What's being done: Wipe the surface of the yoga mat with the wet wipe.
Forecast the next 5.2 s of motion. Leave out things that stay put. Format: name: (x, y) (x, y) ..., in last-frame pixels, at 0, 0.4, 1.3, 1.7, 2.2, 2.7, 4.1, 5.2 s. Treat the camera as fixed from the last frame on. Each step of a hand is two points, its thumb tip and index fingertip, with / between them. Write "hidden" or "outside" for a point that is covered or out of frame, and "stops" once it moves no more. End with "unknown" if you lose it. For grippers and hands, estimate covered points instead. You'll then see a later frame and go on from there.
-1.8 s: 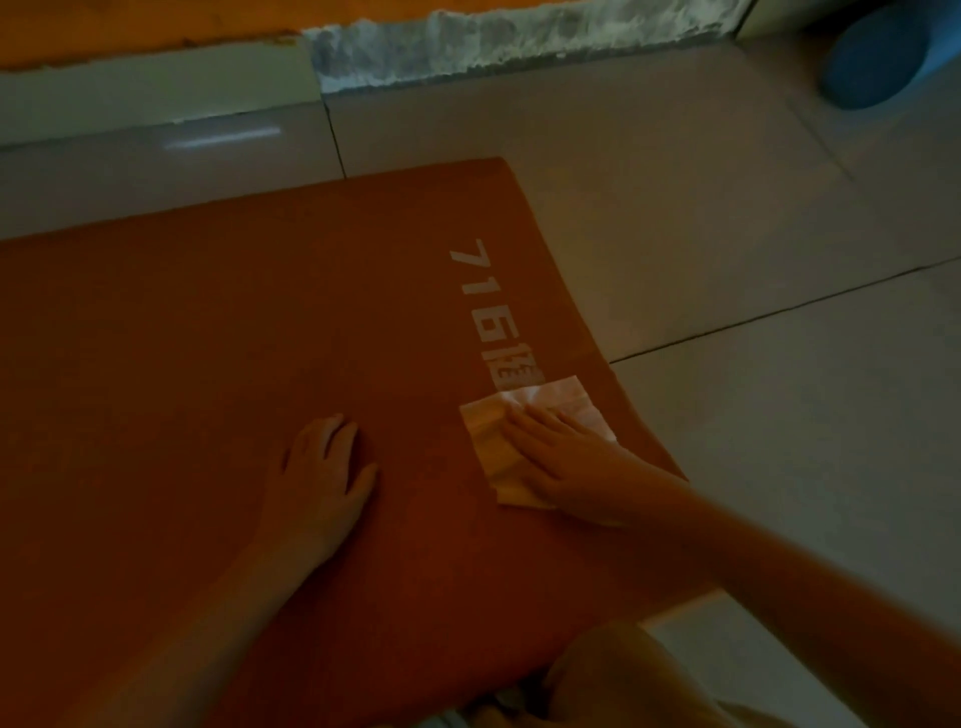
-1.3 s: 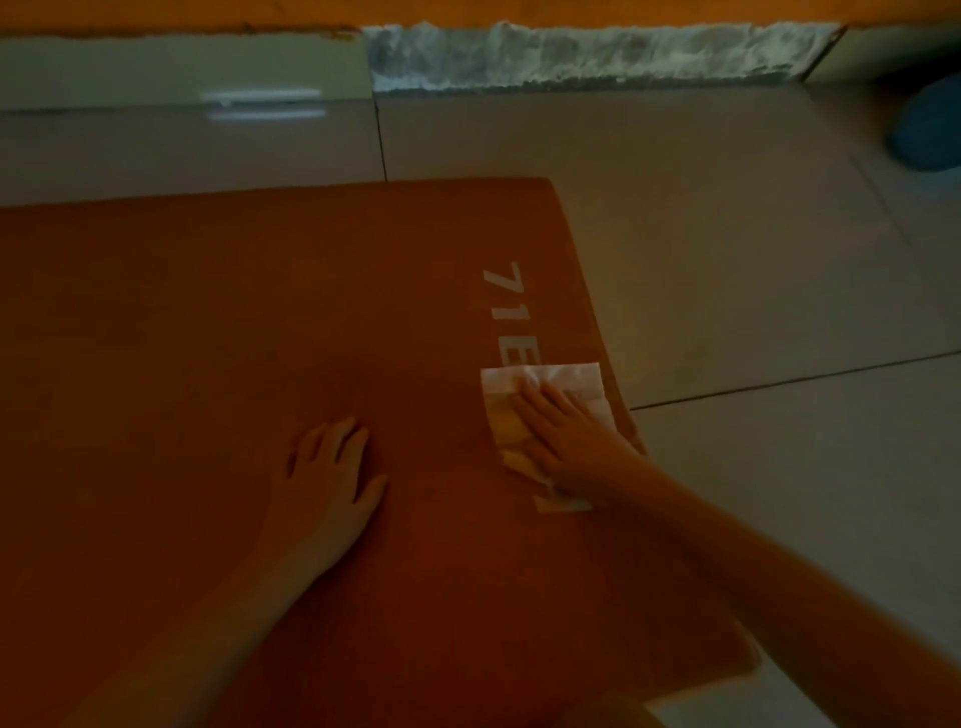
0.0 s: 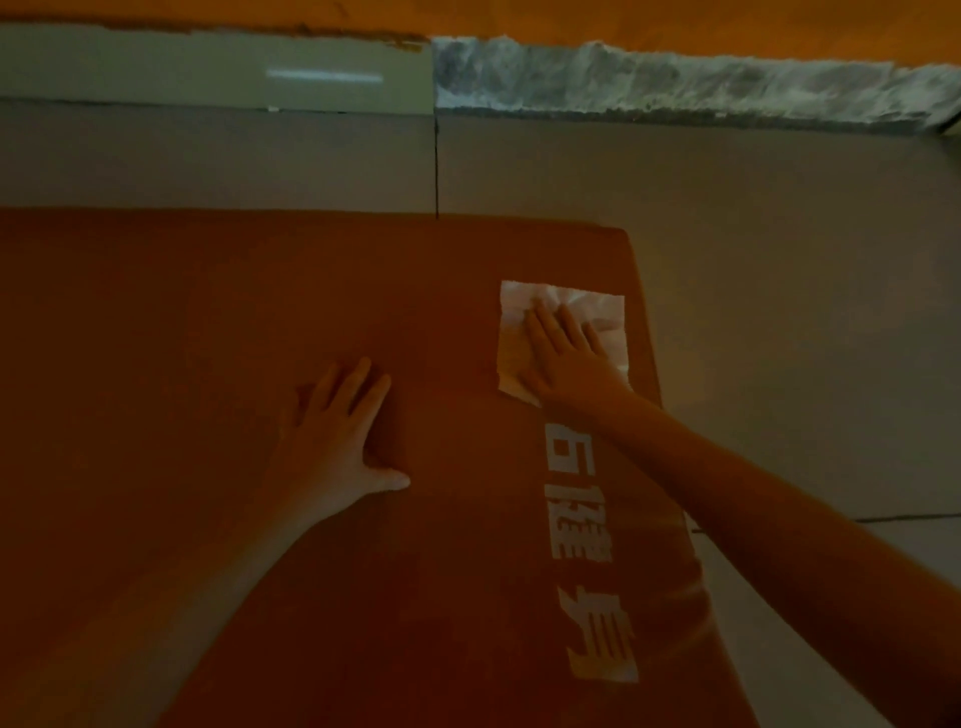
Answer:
white wet wipe: (559, 336) (503, 284) (588, 258) (594, 274) (611, 395) (617, 474) (639, 273) (633, 308)
left hand: (415, 471)/(385, 361) (415, 473)/(388, 364) (415, 472)/(388, 364) (438, 453)/(394, 360) (485, 422)/(466, 331) (485, 422)/(477, 351) (494, 427)/(503, 335) (527, 364)/(495, 338)
right hand: (517, 364)/(533, 308) (459, 307)/(474, 255) (554, 271)/(571, 231) (563, 286)/(579, 247) (581, 416)/(591, 362) (588, 506)/(587, 451) (644, 295)/(636, 307) (630, 334)/(625, 324)

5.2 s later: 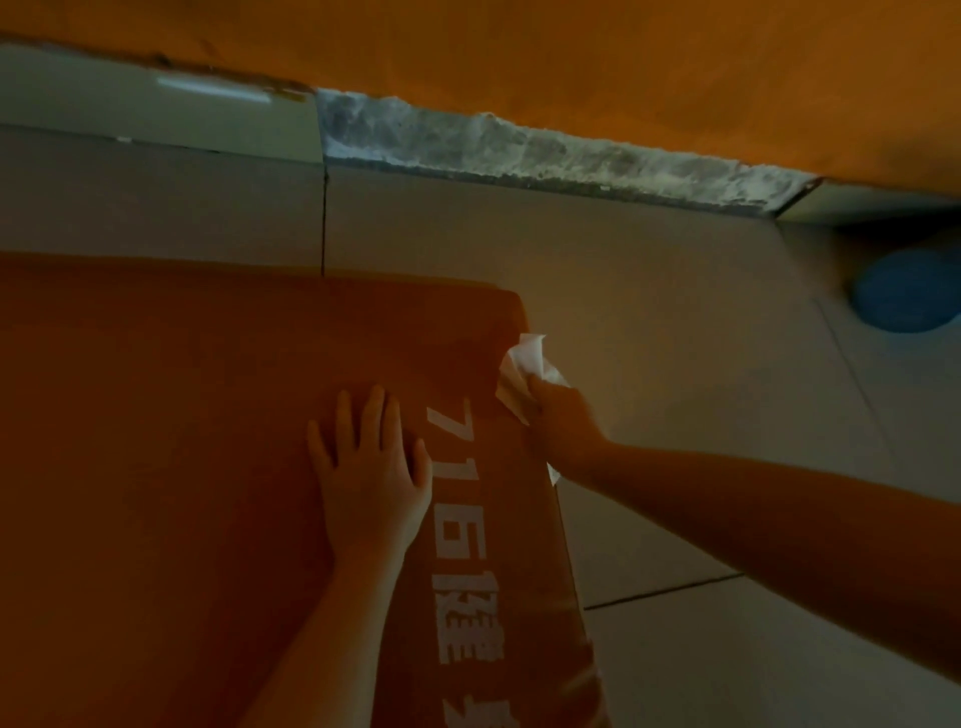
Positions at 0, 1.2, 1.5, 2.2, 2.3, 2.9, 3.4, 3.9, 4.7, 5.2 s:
white wet wipe: (527, 375) (531, 318) (540, 360) (552, 443) (556, 470) (566, 562) (568, 555) (595, 702) (600, 719) outside
left hand: (416, 442)/(384, 410) (412, 436)/(382, 405) (414, 434)/(383, 404) (436, 499)/(403, 447) (440, 532)/(406, 477) (472, 604)/(424, 521) (478, 609)/(430, 515) outside/(423, 633) stops
right hand: (524, 403)/(521, 390) (539, 333)/(514, 320) (553, 374)/(533, 393) (568, 463)/(545, 438) (569, 487)/(545, 468) (552, 546)/(568, 600) (563, 554)/(557, 581) (607, 719)/outside outside outside

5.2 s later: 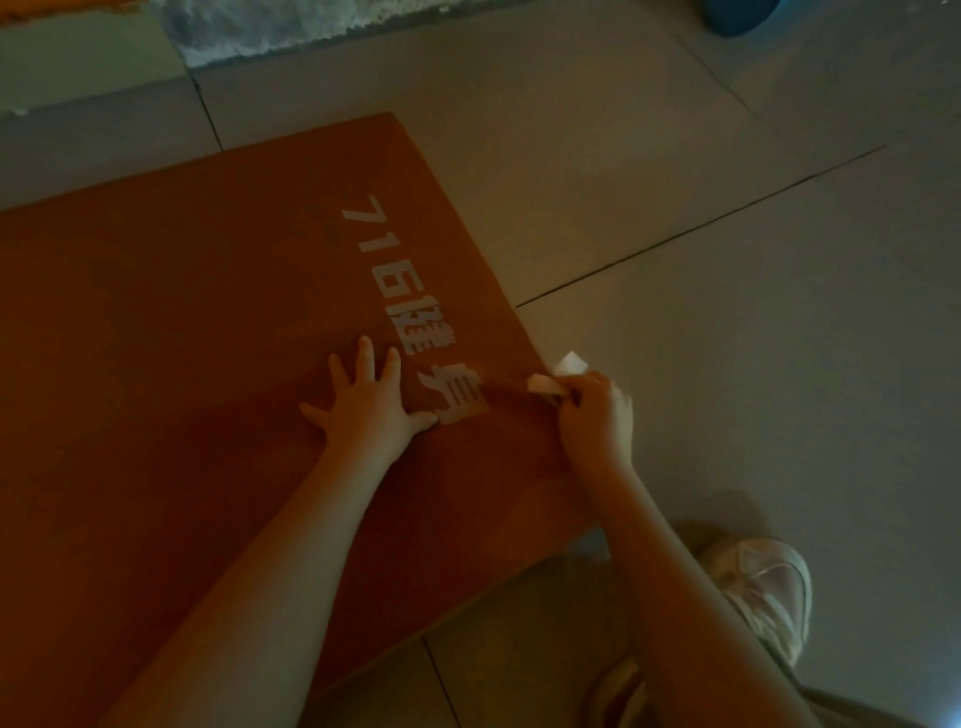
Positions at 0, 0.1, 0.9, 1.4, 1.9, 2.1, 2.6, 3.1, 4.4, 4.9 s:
white wet wipe: (559, 378) (562, 385) (574, 406) (587, 444) (608, 465) (594, 442) (613, 476) (566, 518) (464, 581) (462, 585)
left hand: (439, 410)/(392, 341) (439, 410)/(392, 341) (438, 409)/(392, 341) (437, 410)/(391, 341) (464, 469)/(411, 385) (464, 466)/(410, 381) (464, 464)/(411, 381) (420, 526)/(383, 437) (230, 688)/(196, 575) (232, 705)/(198, 578)
right hand: (568, 386)/(555, 390) (562, 387)/(550, 390) (587, 407)/(584, 433) (591, 438)/(592, 457) (626, 471)/(618, 494) (611, 430)/(603, 465) (642, 496)/(615, 508) (573, 522)/(565, 528) (472, 595)/(464, 604) (460, 578)/(460, 611)

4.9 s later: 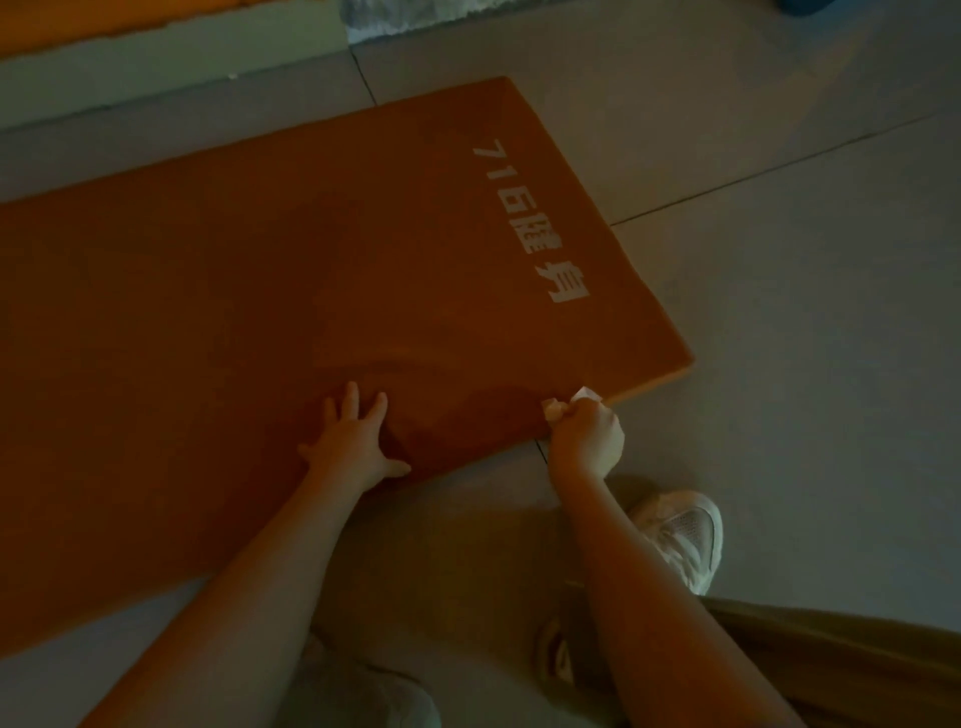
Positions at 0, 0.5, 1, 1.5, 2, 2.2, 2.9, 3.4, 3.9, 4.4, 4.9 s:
white wet wipe: (571, 404) (568, 408) (502, 448) (411, 483) (377, 486) (378, 486) (374, 487) (376, 484) (224, 549) (182, 571) (168, 581)
left hand: (410, 466)/(381, 388) (413, 465)/(381, 386) (292, 487)/(255, 441) (270, 497)/(240, 451) (264, 503)/(238, 452) (232, 525)/(212, 466) (181, 562)/(151, 496) (147, 561)/(118, 498) (22, 599)/outside stops
right hand: (569, 399)/(569, 421) (584, 429)/(570, 425) (517, 462)/(503, 463) (430, 489)/(424, 493) (374, 503)/(370, 500) (380, 503)/(375, 507) (385, 518)/(382, 487) (381, 504)/(386, 487) (232, 562)/(214, 571) (200, 586)/(174, 605) (182, 591)/(178, 596)

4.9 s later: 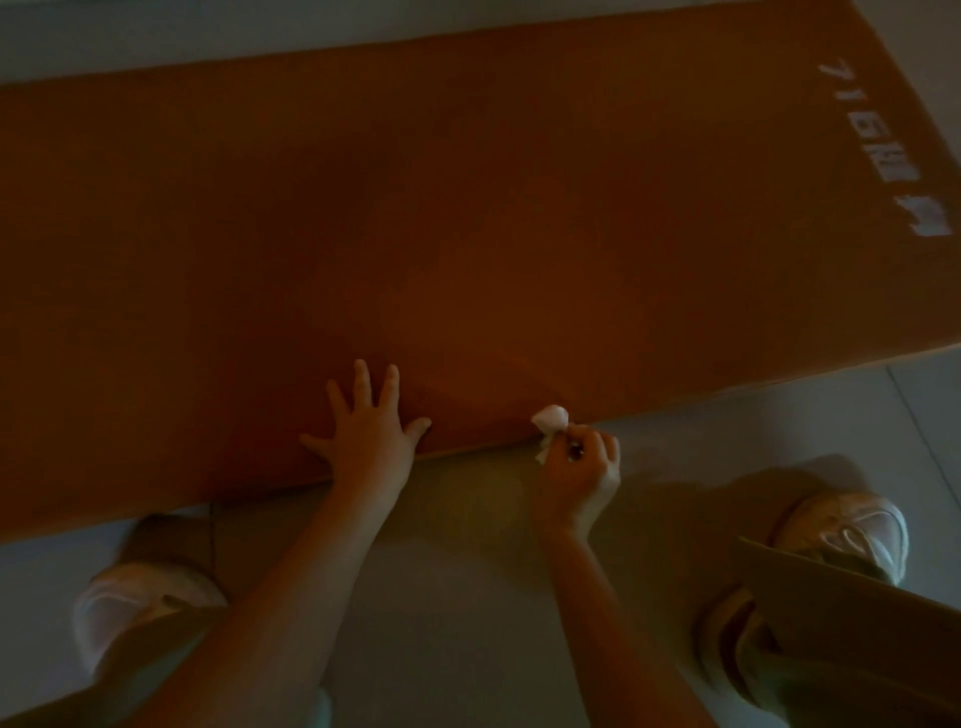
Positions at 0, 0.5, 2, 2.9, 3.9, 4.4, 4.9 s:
white wet wipe: (550, 425) (433, 433) (420, 434) (154, 496) (93, 528) (100, 523) (108, 514)
left hand: (429, 411)/(391, 359) (343, 424)/(322, 362) (171, 438)/(136, 385) (68, 470)/(34, 424) outside outside outside
right hand: (565, 436)/(560, 439) (435, 453)/(428, 447) (413, 441)/(396, 434) (147, 508)/(159, 502) (97, 525)/(97, 527) (118, 515)/(101, 525) (101, 525)/(103, 525)

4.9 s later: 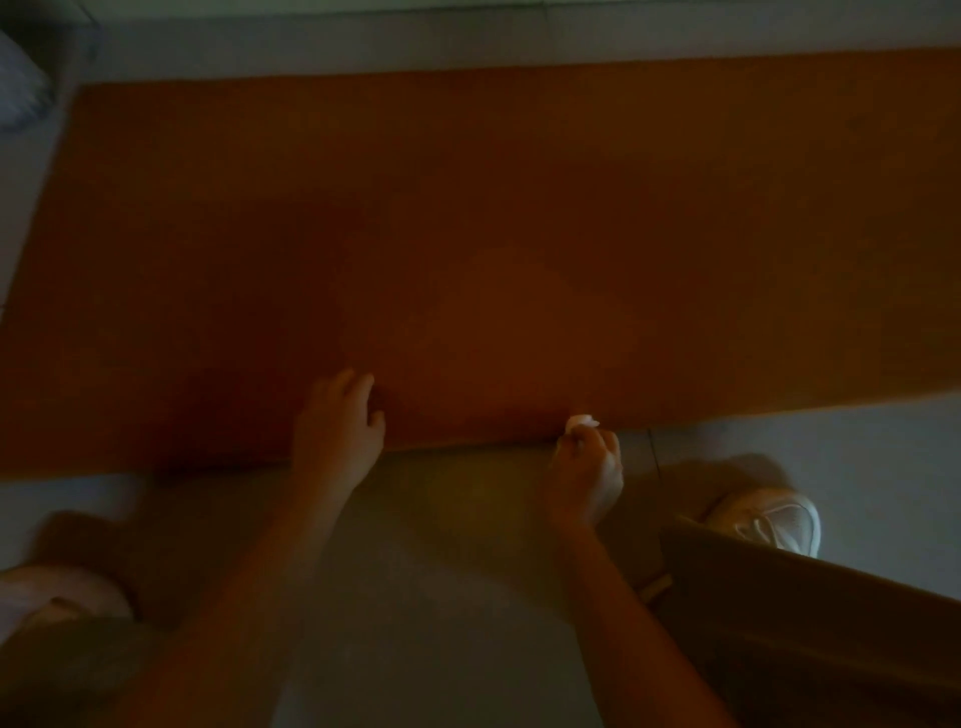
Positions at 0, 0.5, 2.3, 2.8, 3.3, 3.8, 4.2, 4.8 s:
white wet wipe: (580, 426) (461, 442) (325, 455) (176, 475) (110, 479) (18, 484) outside outside
left hand: (377, 405)/(362, 362) (292, 419)/(268, 377) (127, 446)/(117, 401) (37, 469)/(21, 420) outside outside outside outside
right hand: (580, 435)/(568, 437) (466, 450)/(456, 444) (314, 464)/(323, 454) (175, 494)/(174, 476) (112, 512)/(100, 487) (35, 533)/(1, 501) outside outside

